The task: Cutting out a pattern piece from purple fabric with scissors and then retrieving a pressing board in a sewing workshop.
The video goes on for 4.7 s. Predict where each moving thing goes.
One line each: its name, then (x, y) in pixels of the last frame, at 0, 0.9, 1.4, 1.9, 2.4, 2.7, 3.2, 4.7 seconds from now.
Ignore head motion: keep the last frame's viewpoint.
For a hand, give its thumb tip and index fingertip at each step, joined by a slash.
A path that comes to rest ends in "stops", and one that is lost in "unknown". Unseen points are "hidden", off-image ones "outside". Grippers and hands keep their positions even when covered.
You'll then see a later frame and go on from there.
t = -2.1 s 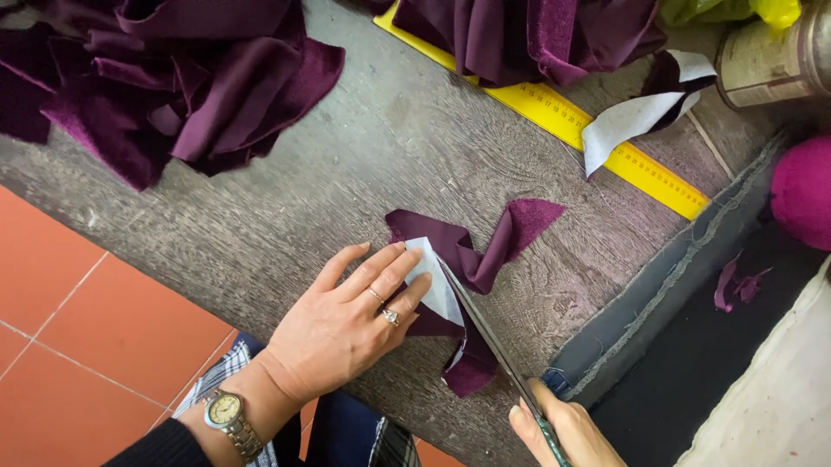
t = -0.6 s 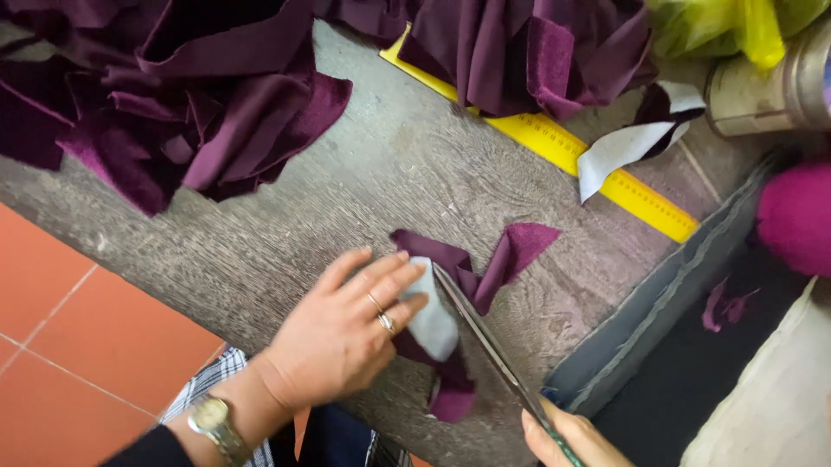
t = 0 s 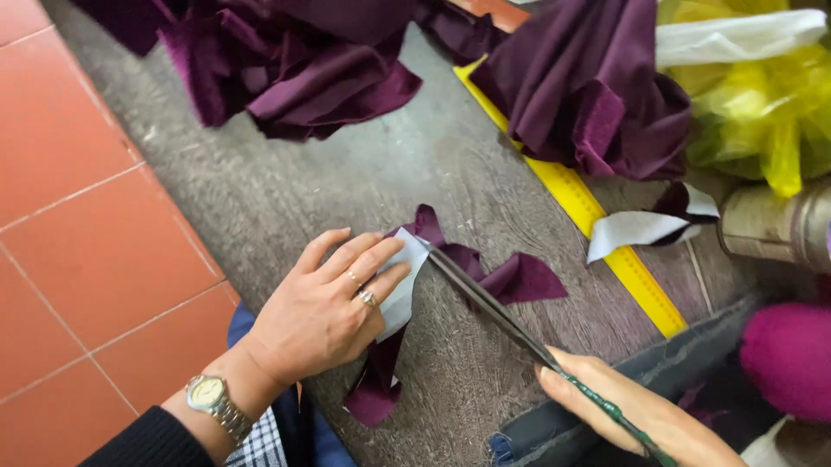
green-handled tailor scissors: (545, 359) (534, 345) (533, 347) (530, 342) (531, 342) (554, 410) (547, 457) outside
curved white-backed purple pattern piece: (392, 311) (390, 316) (390, 318) (392, 315) (391, 317) (404, 307) (420, 261) (488, 378)
purple fabric scraps: (491, 272) (491, 272) (491, 272) (491, 272) (491, 272) (491, 272) (572, 299) (692, 404)
left hand: (380, 301)/(409, 267) (382, 302)/(407, 264) (383, 303)/(405, 265) (384, 302)/(406, 265) (384, 303)/(408, 261) (392, 275)/(411, 234) (547, 298)/(563, 290) (492, 370)/(480, 379)
right hand: (582, 432)/(539, 370) (558, 398)/(528, 338) (537, 383)/(527, 340) (517, 358)/(528, 371) (540, 389)/(524, 330) (553, 450)/(583, 464) outside outside

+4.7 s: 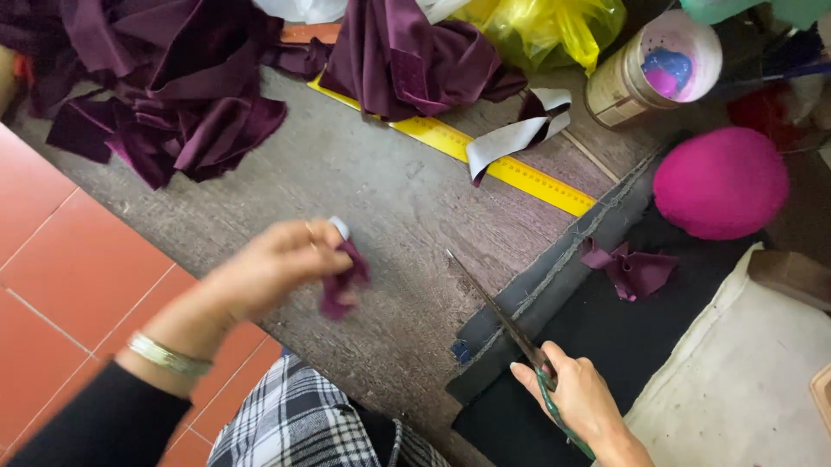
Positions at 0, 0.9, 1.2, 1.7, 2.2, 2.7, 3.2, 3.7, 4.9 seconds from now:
green-handled tailor scissors: (530, 353) (528, 350) (528, 348) (524, 329) (525, 303) (523, 295) (520, 293) (514, 288) (522, 276)
curved white-backed purple pattern piece: (343, 266) (337, 245) (309, 243) (291, 214) stops
left hand: (349, 262)/(351, 274) (289, 305)/(321, 254) (300, 300)/(281, 240) (365, 255)/(350, 201) (385, 257)/(386, 218) (383, 248)/(386, 217) stops
right hand: (514, 368)/(554, 381) (513, 369)/(549, 381) (515, 369)/(550, 380) (525, 343)/(532, 370) (547, 319)/(522, 341) (539, 311)/(521, 309) (525, 310)/(514, 319) (519, 306)/(521, 287) (526, 298)/(521, 276)

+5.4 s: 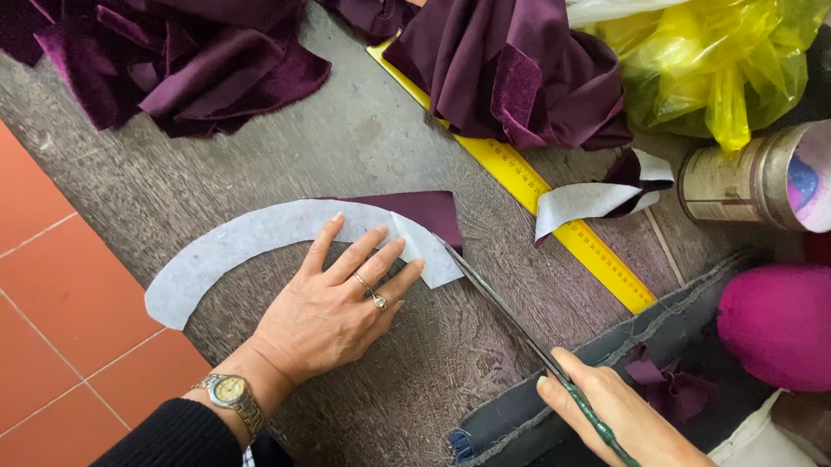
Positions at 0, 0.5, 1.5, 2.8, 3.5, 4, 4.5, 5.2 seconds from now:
green-handled tailor scissors: (548, 361) (560, 341) (554, 305) (543, 276) (530, 260) (529, 251) (522, 244) (522, 247)
right hand: (539, 383)/(556, 393) (561, 367)/(553, 336) (564, 335)/(554, 290) (555, 304)/(541, 268) (540, 286)/(524, 262) (538, 278)/(523, 253) (526, 271)/(523, 240) (523, 279)/(544, 271)

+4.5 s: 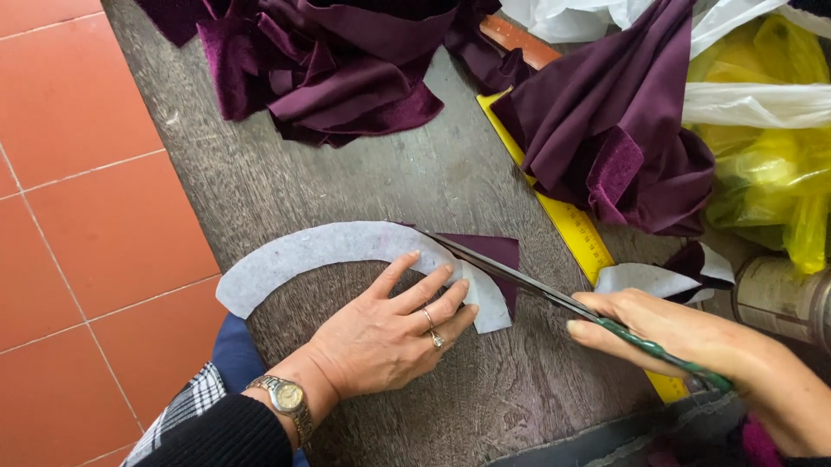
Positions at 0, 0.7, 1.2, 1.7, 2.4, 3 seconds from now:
green-handled tailor scissors: (574, 307) (576, 311) (566, 302) (566, 293) (537, 460) outside
curved white-backed purple pattern piece: (358, 241) (361, 242) (360, 241) (361, 241) (413, 239) (413, 239)
left hand: (446, 346)/(474, 308) (446, 346)/(474, 308) (445, 348)/(473, 308) (448, 345)/(472, 310) (411, 204)/(397, 202) (641, 355)/(647, 357)
right hand: (577, 336)/(572, 302) (574, 344)/(592, 340) (549, 326)/(554, 300) (548, 321)/(593, 312) outside outside

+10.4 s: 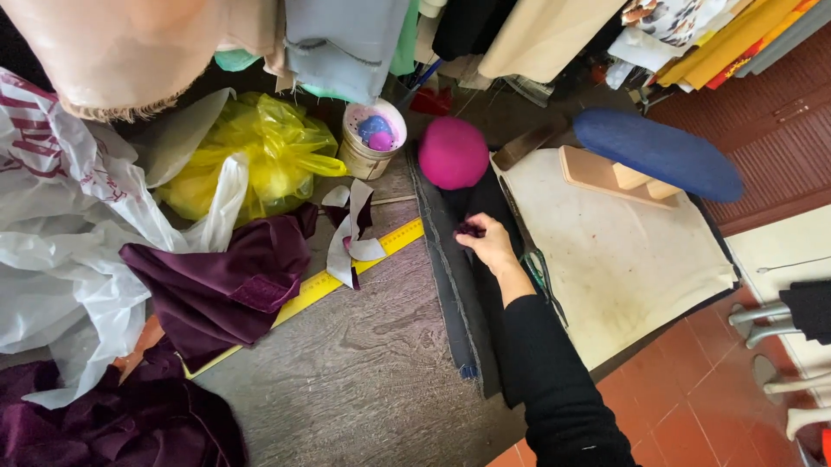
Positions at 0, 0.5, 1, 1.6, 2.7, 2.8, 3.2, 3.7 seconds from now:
purple fabric scraps: (469, 231) (505, 227) (453, 301) (368, 390) (456, 363) (457, 361) (445, 341) (425, 394)
right hand: (457, 237)/(465, 223) (492, 225)/(499, 217) (427, 317)/(430, 303) (382, 433)/(378, 426) (514, 245)/(517, 251) (514, 246)/(515, 252) (466, 349)/(473, 350) (485, 428)/(461, 428)

